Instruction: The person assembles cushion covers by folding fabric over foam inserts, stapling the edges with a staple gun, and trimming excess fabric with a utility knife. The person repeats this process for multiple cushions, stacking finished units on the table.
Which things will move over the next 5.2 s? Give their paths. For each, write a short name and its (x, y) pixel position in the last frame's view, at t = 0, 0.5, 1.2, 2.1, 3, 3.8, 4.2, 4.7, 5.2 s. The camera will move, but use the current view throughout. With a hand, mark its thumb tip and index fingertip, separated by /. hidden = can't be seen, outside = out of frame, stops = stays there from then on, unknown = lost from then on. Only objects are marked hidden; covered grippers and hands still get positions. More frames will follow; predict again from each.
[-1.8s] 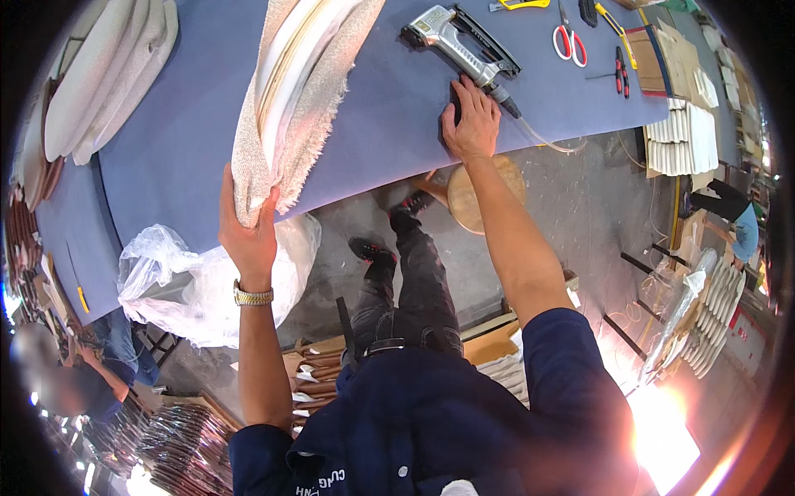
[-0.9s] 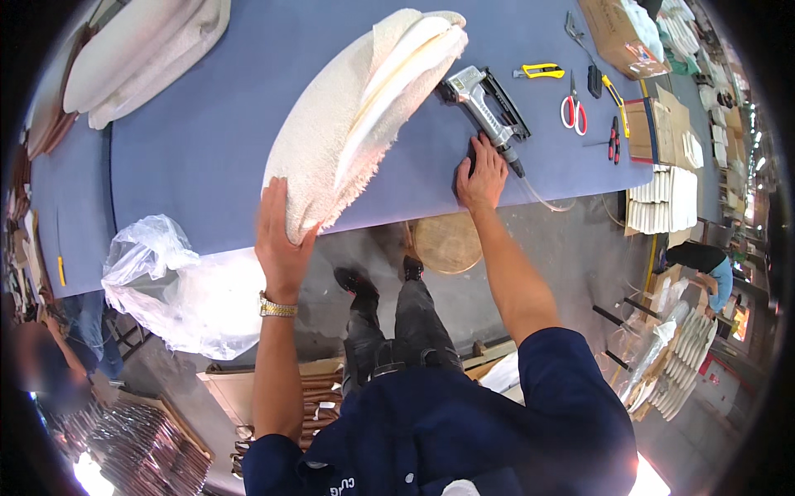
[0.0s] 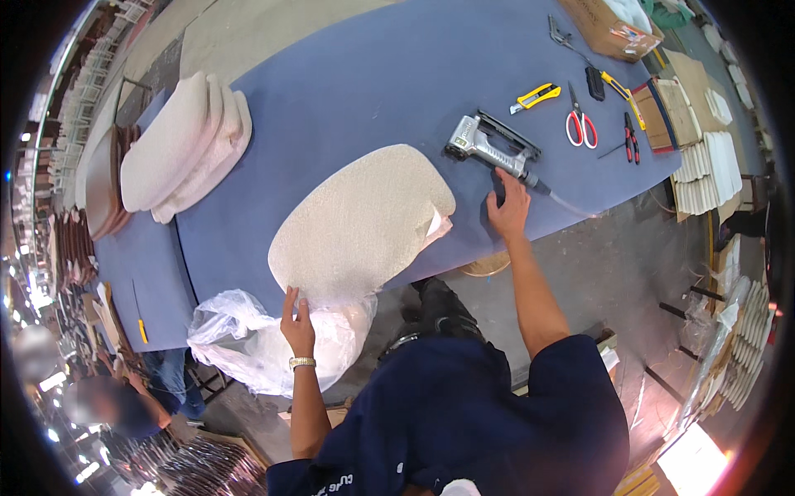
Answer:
beige fabric-covered cushion: (358, 221) (352, 222) (346, 219) (349, 204) (357, 228) (362, 228) (397, 269) (404, 242) (409, 224)
left hand: (303, 302)/(293, 287) (277, 276)/(267, 283) (275, 260)/(266, 256) (377, 477)/(411, 425) (630, 453)/(677, 419) (278, 272)/(266, 276) (315, 326)/(309, 328) (436, 261)/(436, 201) (424, 253)/(440, 200)
right hand: (492, 193)/(497, 170) (405, 230)/(420, 223) (410, 207)/(416, 200) (453, 198)/(462, 195) (431, 221)/(446, 227) (432, 229)/(442, 240) (461, 237)/(473, 255) (454, 226)/(461, 242) (452, 223)/(454, 243)

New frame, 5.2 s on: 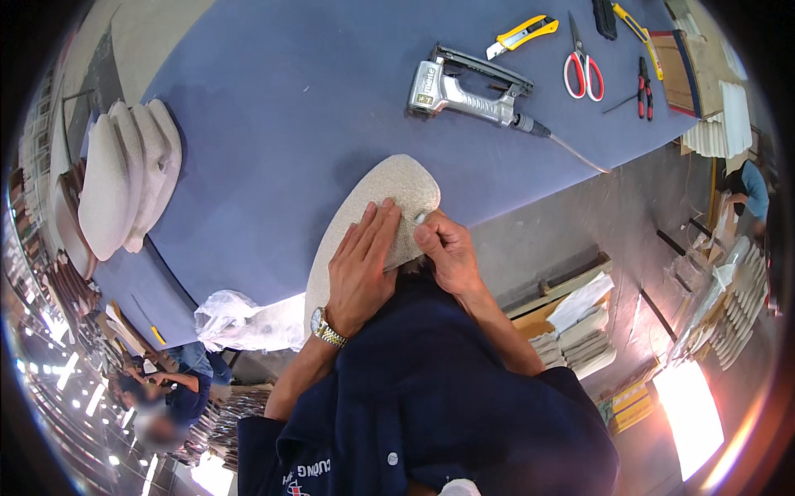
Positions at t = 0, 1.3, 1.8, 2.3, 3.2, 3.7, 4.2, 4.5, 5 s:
beige fabric-covered cushion: (365, 236) (364, 232) (360, 243) (356, 251) (361, 235) stops
silver pneumatic staple gun: (468, 88) (468, 88) (468, 88) (496, 152) (453, 259) (457, 261) (453, 267) (449, 273) (463, 272)
left hand: (388, 259)/(398, 204) (406, 231)/(390, 174) (409, 226)/(403, 175) (417, 225)/(408, 175) (410, 238)/(395, 179) (416, 239)/(398, 179) (402, 236)/(379, 181) (406, 242)/(380, 184) (407, 244)/(389, 183)
right hand: (415, 229)/(421, 247) (413, 222)/(419, 235) (467, 118)/(477, 92) (480, 173)/(485, 138) (445, 275)/(446, 217) (449, 279)/(448, 221) (452, 290)/(449, 225) (463, 305)/(445, 230) (449, 278)/(448, 231)

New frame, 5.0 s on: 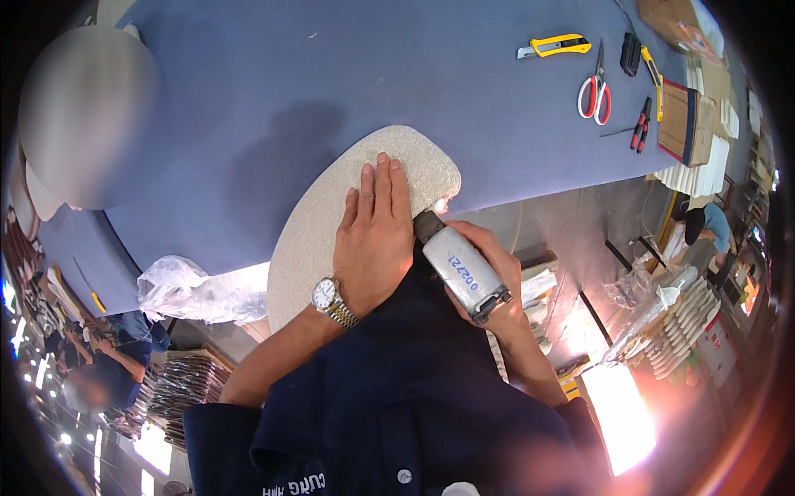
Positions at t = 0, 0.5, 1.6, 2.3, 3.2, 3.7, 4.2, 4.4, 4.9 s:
beige fabric-covered cushion: (348, 217) (347, 230) (342, 217) (341, 221) (338, 216) (375, 186) (391, 196) (381, 187) (382, 180)
silver pneumatic staple gun: (462, 267) (453, 251) (449, 262) (443, 269) (428, 283) (477, 218) (500, 213) (495, 221) (488, 245)
left hand: (397, 227)/(393, 159) (377, 187)/(377, 144) (389, 230)/(376, 167) (375, 232)/(375, 166) (376, 230)/(366, 167) (422, 203)/(413, 138) (426, 175)/(420, 125) (435, 206)/(421, 133) (424, 213)/(407, 139)
right hand: (445, 271)/(453, 222) (436, 265)/(447, 216) (432, 272)/(441, 221) (426, 277)/(434, 229) (413, 289)/(420, 237) (460, 240)/(476, 188) (477, 228)/(487, 184) (472, 233)/(486, 187) (468, 250)/(478, 202)

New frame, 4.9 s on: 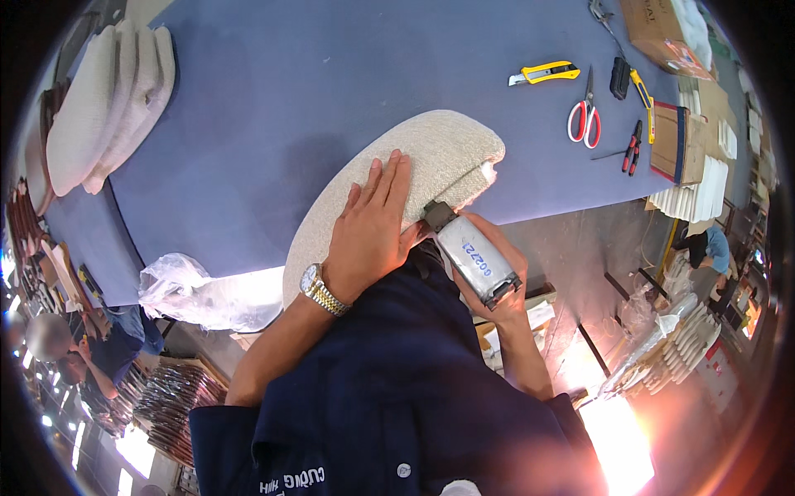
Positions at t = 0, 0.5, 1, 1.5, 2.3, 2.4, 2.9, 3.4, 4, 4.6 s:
silver pneumatic staple gun: (473, 255) (467, 262) (459, 261) (458, 265) (451, 255) (451, 258) (447, 269) (442, 276) (434, 286) (427, 292)
left hand: (416, 226)/(403, 156) (414, 225)/(404, 155) (403, 224)/(403, 155) (412, 223)/(410, 154) (402, 239)/(388, 169) (399, 239)/(383, 169) (399, 242)/(383, 173) (389, 243)/(382, 175) (381, 243)/(382, 176) (386, 237)/(372, 173)
right hand: (454, 260)/(464, 214) (447, 265)/(460, 221) (440, 271)/(452, 225) (437, 272)/(445, 223) (433, 263)/(444, 221) (433, 267)/(443, 223) (430, 279)/(438, 228) (425, 284)/(431, 237) (419, 294)/(424, 248) (411, 299)/(419, 255)

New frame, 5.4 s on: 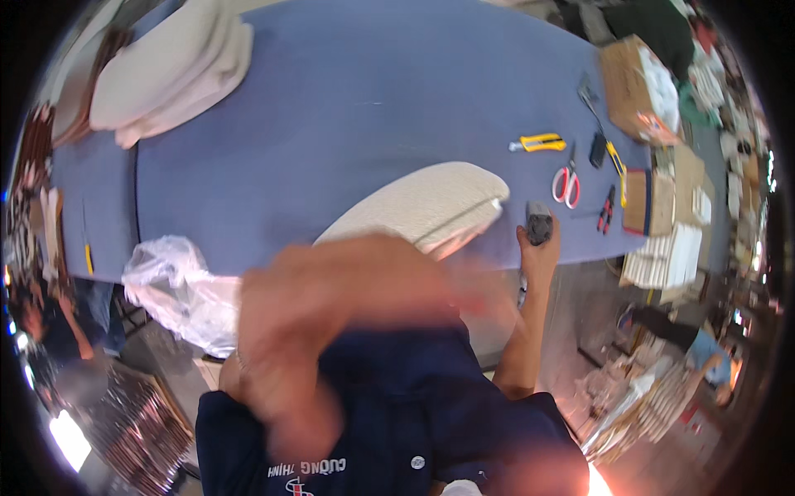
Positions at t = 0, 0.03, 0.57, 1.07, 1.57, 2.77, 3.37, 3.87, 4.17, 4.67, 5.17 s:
beige fabric-covered cushion: (410, 216) (410, 216) (304, 278) (320, 298) (271, 264) (330, 221) (279, 218) (230, 292) (238, 297) (318, 196) (371, 176)
silver pneumatic staple gun: (538, 227) (533, 215) (520, 214) (508, 213) (495, 213) (495, 213) (495, 213) (499, 200) (501, 194) (471, 223) (440, 229)
left hand: (384, 348)/(421, 222) (347, 406)/(419, 245) outside (305, 259)/(311, 260) (326, 223)/(335, 214) (373, 170)/(376, 154) (414, 218)/(385, 170) (417, 201)/(391, 159) (413, 202)/(386, 162) (406, 214)/(372, 171) (389, 224)/(367, 173)
right hand: (520, 224)/(541, 210) (524, 212)/(548, 198) (525, 166)/(506, 156) (509, 136)/(489, 127) (474, 121)/(475, 103) (410, 187)/(397, 207) (430, 198)/(421, 195) (496, 194)/(516, 179) (504, 220)/(509, 190) (453, 242)/(460, 225) (432, 243)/(435, 229)

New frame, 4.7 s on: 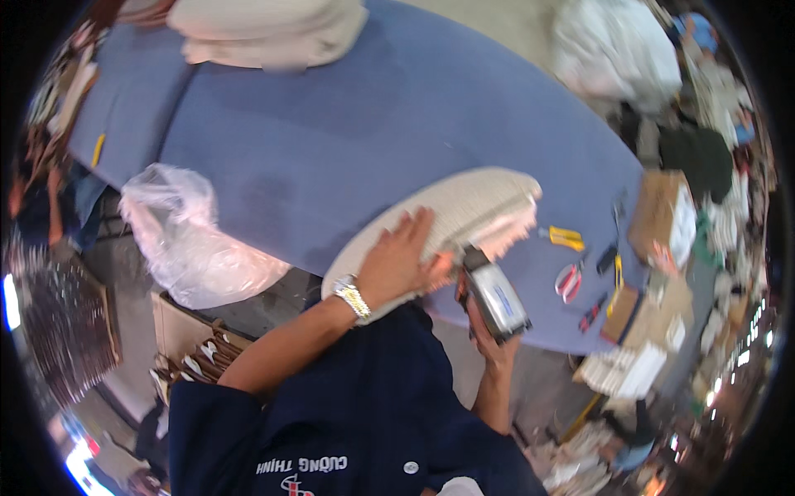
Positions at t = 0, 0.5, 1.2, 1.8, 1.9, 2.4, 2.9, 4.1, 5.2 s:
silver pneumatic staple gun: (492, 295) (468, 291) (465, 300) (460, 306) (460, 307) (454, 295) (450, 302) (438, 314) (430, 313)
left hand: (439, 262)/(426, 210) (421, 264)/(423, 211) (417, 270)/(426, 215) (421, 276)/(429, 213) (421, 278)/(429, 214) (407, 234)/(413, 202) (401, 281)/(410, 220) (396, 283)/(410, 223) (387, 297)/(391, 230)
right hand: (470, 304)/(481, 292) (455, 299)/(463, 288) (444, 311)/(456, 292) (440, 317)/(451, 298) (442, 315)/(451, 298) (434, 305)/(444, 284) (435, 309)/(444, 292) (420, 324)/(431, 303) (415, 319)/(424, 298)

